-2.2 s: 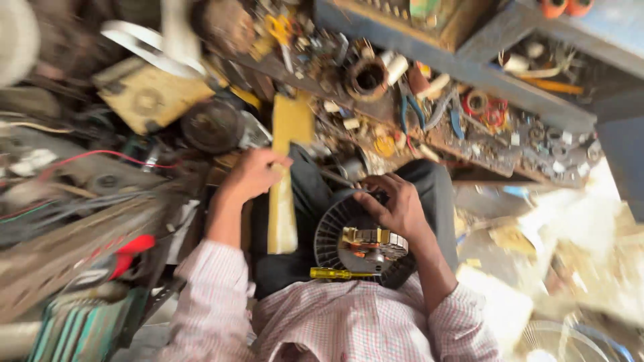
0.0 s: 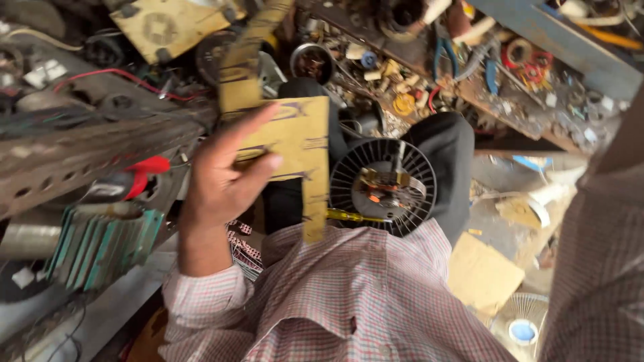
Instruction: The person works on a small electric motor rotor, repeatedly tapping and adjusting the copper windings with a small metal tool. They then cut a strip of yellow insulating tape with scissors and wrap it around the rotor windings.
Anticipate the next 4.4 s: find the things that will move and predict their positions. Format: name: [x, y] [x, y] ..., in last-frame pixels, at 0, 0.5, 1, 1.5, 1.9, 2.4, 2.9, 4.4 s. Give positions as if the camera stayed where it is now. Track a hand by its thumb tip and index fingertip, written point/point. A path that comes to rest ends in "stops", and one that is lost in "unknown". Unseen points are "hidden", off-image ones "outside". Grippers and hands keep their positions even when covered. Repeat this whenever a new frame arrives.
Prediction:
yellow insulation sheet: [287, 136] [295, 122] [320, 135] [322, 144] [321, 139] [325, 108] [345, 121] [349, 130]
orange-handled scissors: hidden [379, 213] [355, 204] [355, 203] [351, 198] [344, 207] [355, 214] [343, 210]
left hand: [272, 156]/[268, 105] [298, 145]/[295, 100] [320, 162]/[321, 116] [321, 171]/[326, 127] [328, 176]/[300, 106] [302, 144]/[299, 129] [309, 138]/[293, 103] [321, 158]/[318, 136]

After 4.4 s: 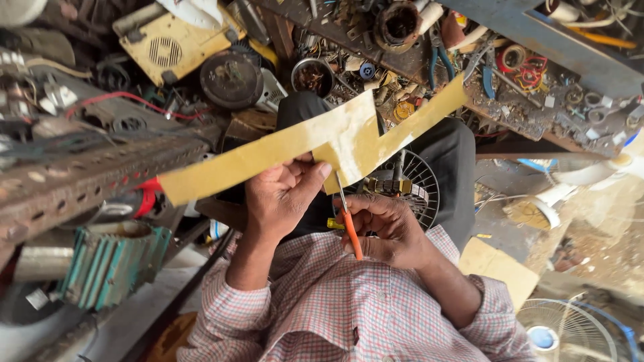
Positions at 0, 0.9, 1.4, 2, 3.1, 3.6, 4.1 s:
yellow insulation sheet: [350, 141] [352, 153] [363, 164] [367, 162] [340, 144] [363, 152] [356, 144]
orange-handled scissors: [348, 219] [347, 214] [355, 227] [353, 219] [354, 237] [351, 216] [355, 216]
small yellow insulation strip: hidden hidden hidden [339, 199] [289, 161] [306, 173] [301, 174]
left hand: [324, 170]/[320, 148] [325, 168]/[327, 156] [333, 174]/[333, 159] [334, 175]/[335, 159] [320, 153]/[326, 144] [337, 158]/[337, 157] [335, 162]/[335, 159]
right hand: [353, 247]/[341, 201] [353, 241]/[338, 202] [360, 254]/[345, 216] [357, 246]/[344, 203] [357, 265]/[344, 220] [353, 242]/[343, 201] [359, 244]/[346, 199]

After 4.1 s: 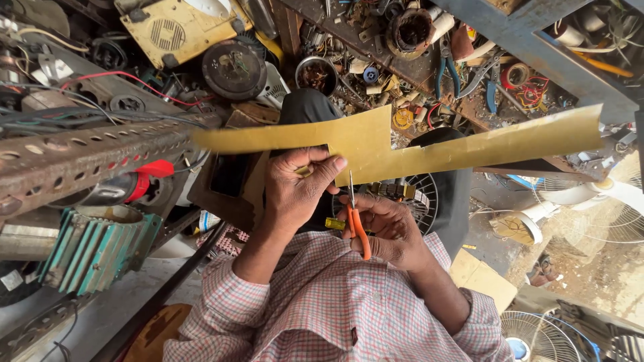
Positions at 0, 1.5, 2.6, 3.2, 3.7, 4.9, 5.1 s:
yellow insulation sheet: [362, 146] [352, 158] [355, 171] [359, 171] [356, 171] [364, 93] [364, 93]
orange-handled scissors: [354, 217] [350, 217] [357, 224] [357, 221] [356, 220] [376, 247] [378, 250]
small yellow insulation strip: hidden hidden [346, 201] [348, 202] [346, 203] [295, 161] [359, 208]
small yellow insulation strip: [304, 171] [303, 173] [309, 179] hidden hidden [266, 146] [313, 194]
left hand: [340, 161]/[339, 158] [340, 164]/[341, 151] [344, 172]/[345, 162] [347, 177]/[348, 169] [345, 178]/[346, 170] [286, 140]/[285, 131] [342, 191]/[340, 185]
right hand: [357, 246]/[347, 200] [353, 243]/[345, 203] [362, 253]/[350, 212] [357, 246]/[350, 205] [358, 245]/[349, 204] [400, 275]/[389, 259] [398, 263]/[391, 257]

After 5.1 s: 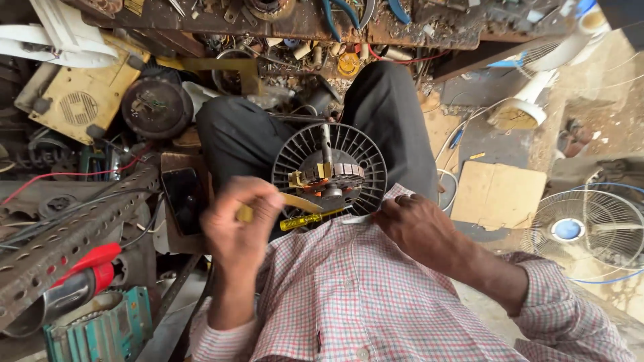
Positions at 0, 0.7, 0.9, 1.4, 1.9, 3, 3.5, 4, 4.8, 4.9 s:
motor rotor with shaft: [327, 176] [327, 176] [331, 177] [330, 180] [330, 180] [331, 178] [332, 183] [330, 186] [342, 181] [341, 182]
small yellow insulation strip: [299, 203] [343, 204] [351, 195] [337, 208] [347, 190] [347, 176] [353, 182] [350, 183] hidden hidden
small yellow insulation strip: [245, 213] [266, 218] [273, 219] [289, 223] hidden hidden hidden hidden hidden hidden
left hand: [274, 195]/[268, 191] [333, 204]/[326, 190] [331, 204]/[326, 194] [315, 208]/[311, 204] [344, 199]/[335, 184] [340, 187]/[321, 131] [343, 192]/[325, 139] [293, 153]/[303, 139] [340, 168]/[326, 175] [342, 171]/[324, 177]
right hand: [381, 225]/[375, 219] [363, 210]/[358, 200] [362, 195]/[363, 175] [362, 205]/[364, 173] [357, 209]/[359, 192] [350, 194]/[352, 154] [356, 195]/[356, 166] [344, 198]/[345, 161] [330, 198]/[328, 174] [330, 198]/[328, 174]

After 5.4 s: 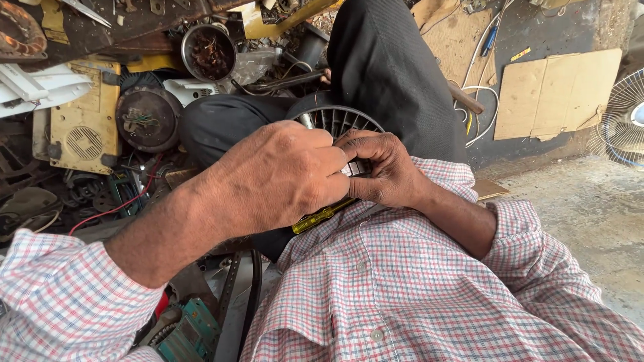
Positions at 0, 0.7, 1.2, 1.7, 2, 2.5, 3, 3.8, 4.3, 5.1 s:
motor rotor with shaft: [347, 170] [330, 176] [324, 178] [324, 178] [324, 178] [324, 178] [324, 178] [323, 177] [323, 178] [340, 206]
small yellow insulation strip: hidden hidden [339, 230] [344, 203] [319, 200] [349, 214] [345, 186] [346, 184] [345, 166] [375, 211]
left hand: [336, 179]/[313, 189] [306, 161]/[305, 158] [313, 236]/[319, 202] [319, 210]/[317, 197] [300, 208]/[294, 203] [323, 215]/[316, 208] [341, 199]/[324, 193] [341, 191]/[319, 184] [341, 183]/[289, 138] [362, 224]/[318, 189]
right hand: [339, 197]/[329, 170] [338, 191]/[331, 159] [355, 234]/[343, 215] [369, 183]/[363, 167] [342, 185]/[341, 167] [387, 206]/[374, 199] [370, 196]/[365, 183] [353, 208]/[355, 169] [353, 185]/[342, 137] [375, 217]/[370, 190]

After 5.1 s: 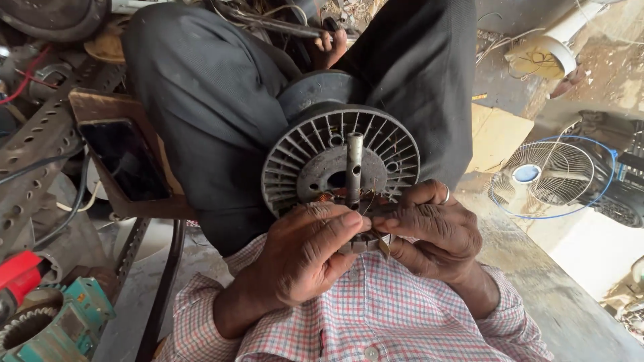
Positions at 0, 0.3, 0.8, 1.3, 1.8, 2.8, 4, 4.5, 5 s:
motor rotor with shaft: [357, 231] [350, 215] [374, 189] [370, 188] [360, 188] [356, 186] [334, 135] [354, 195] [354, 195]
small yellow insulation strip: [386, 242] [380, 212] hidden hidden hidden [379, 192] hidden [399, 189] [399, 189]
left hand: [357, 246]/[347, 212] [368, 236]/[354, 166] [369, 212]/[342, 223] [361, 212]/[338, 220] [356, 231]/[349, 220] [377, 201]/[388, 178] [314, 160]/[313, 135] [381, 277]/[390, 266] [370, 287]/[370, 271]
right hand: [382, 248]/[388, 219] [380, 229]/[382, 187] [359, 211]/[359, 180] [354, 217]/[348, 177] [362, 215]/[350, 177] [377, 201]/[385, 186] [376, 159]/[384, 139] [403, 245]/[415, 220] [373, 232]/[375, 215]

